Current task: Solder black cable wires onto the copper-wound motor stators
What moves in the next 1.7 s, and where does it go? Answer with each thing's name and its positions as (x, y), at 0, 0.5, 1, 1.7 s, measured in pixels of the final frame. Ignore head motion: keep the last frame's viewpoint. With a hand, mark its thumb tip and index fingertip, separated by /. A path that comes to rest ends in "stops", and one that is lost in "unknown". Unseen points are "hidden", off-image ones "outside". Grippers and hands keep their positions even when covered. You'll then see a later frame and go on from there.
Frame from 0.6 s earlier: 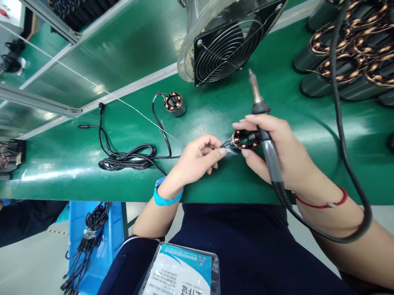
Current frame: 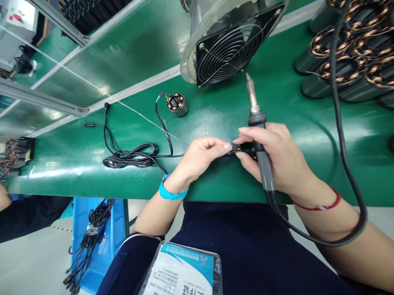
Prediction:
soldering iron: (260, 139) (272, 135) (276, 151) (268, 127)
copper-wound motor stator: (246, 149) (236, 144) (177, 121) (185, 30)
coiled black cable: (131, 158) (130, 159) (121, 158) (147, 124)
thin solder wire: (139, 113) (118, 88) (115, 46) hidden
left hand: (235, 144)/(226, 151) (215, 134)/(216, 141) (176, 115)/(177, 106) (135, 44)/(131, 47)
right hand: (238, 151)/(235, 132) (247, 143)/(248, 117) (254, 144)/(245, 133) (254, 126)/(246, 116)

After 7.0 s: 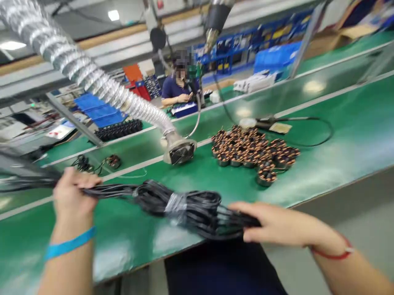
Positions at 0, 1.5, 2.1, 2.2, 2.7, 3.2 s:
bundle of black cables: (175, 206) (165, 183) (161, 182) (159, 183) (162, 181) (165, 182)
clear plastic wrap: (177, 207) (177, 179) (177, 179) (175, 181) (178, 178) (177, 176)
right hand: (240, 229)/(228, 213) (177, 188)/(179, 189) (174, 171)/(177, 174) (174, 172)/(176, 175) (177, 185)/(180, 182) (178, 184)/(180, 185)

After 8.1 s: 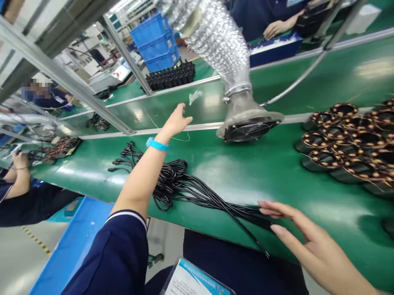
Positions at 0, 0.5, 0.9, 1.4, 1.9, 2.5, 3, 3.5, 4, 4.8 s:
bundle of black cables: (169, 182) (171, 176) (170, 178) (168, 178) (169, 177) (170, 178) (167, 179) (168, 180) (167, 182) (163, 189)
left hand: (192, 118)/(191, 107) (249, 211)/(247, 208) (250, 212)/(248, 214) (255, 212)/(250, 211) (267, 209)/(265, 213) (252, 213)/(250, 213) (253, 211)/(247, 215) (245, 228)/(244, 222) (255, 231)/(250, 228) (254, 219)/(250, 208)
right hand: (272, 221)/(264, 200) (274, 215)/(268, 211) (271, 216)/(266, 219) (283, 209)/(279, 203) (276, 202)/(279, 212) (278, 223)/(276, 223) (270, 217)/(269, 218) (282, 239)/(284, 240) (281, 245)/(281, 244) (272, 234)/(272, 233)

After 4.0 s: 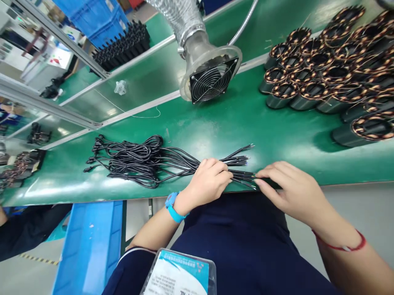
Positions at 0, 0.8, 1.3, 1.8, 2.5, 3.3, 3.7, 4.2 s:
coiled black cable: hidden hidden hidden hidden (137, 130) (138, 124) (141, 115) (140, 119)
thin solder wire: (132, 116) (132, 116) (132, 116) (132, 116) (132, 116) (132, 116) (134, 103) (124, 107)
left hand: (232, 178)/(229, 178) (230, 168)/(226, 161) (122, 154)/(134, 142) (93, 156)/(106, 145) (119, 131)/(129, 126) (176, 116)/(181, 120) (212, 124)/(208, 134) (209, 134)/(209, 135)
right hand: (253, 180)/(254, 180) (245, 174)/(246, 174) (253, 179)/(249, 174) unknown

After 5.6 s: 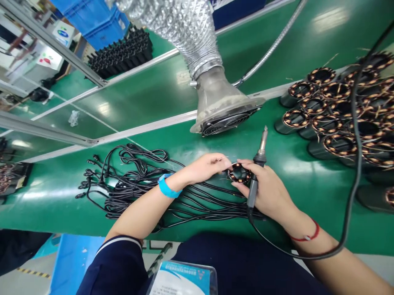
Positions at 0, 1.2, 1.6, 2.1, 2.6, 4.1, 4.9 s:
coiled black cable: (143, 154) (145, 154) (144, 156) (141, 156) (142, 157) (152, 154) (151, 153)
copper-wound motor stator: (239, 174) (249, 164) stops
thin solder wire: (111, 128) (126, 128) (123, 132) (121, 132) (120, 133) (137, 137) (136, 136)
left hand: (235, 165)/(229, 171) (225, 192)/(227, 190) (231, 181)/(219, 175) (235, 166)/(231, 178) (242, 182)/(236, 186) (230, 160)/(230, 164) (230, 159)/(230, 164)
right hand: (235, 180)/(237, 166) (252, 174)/(263, 148) (258, 176)/(276, 156) (244, 174)/(256, 157) (242, 178)/(254, 160) (263, 191)/(263, 186) (261, 190)/(265, 176)

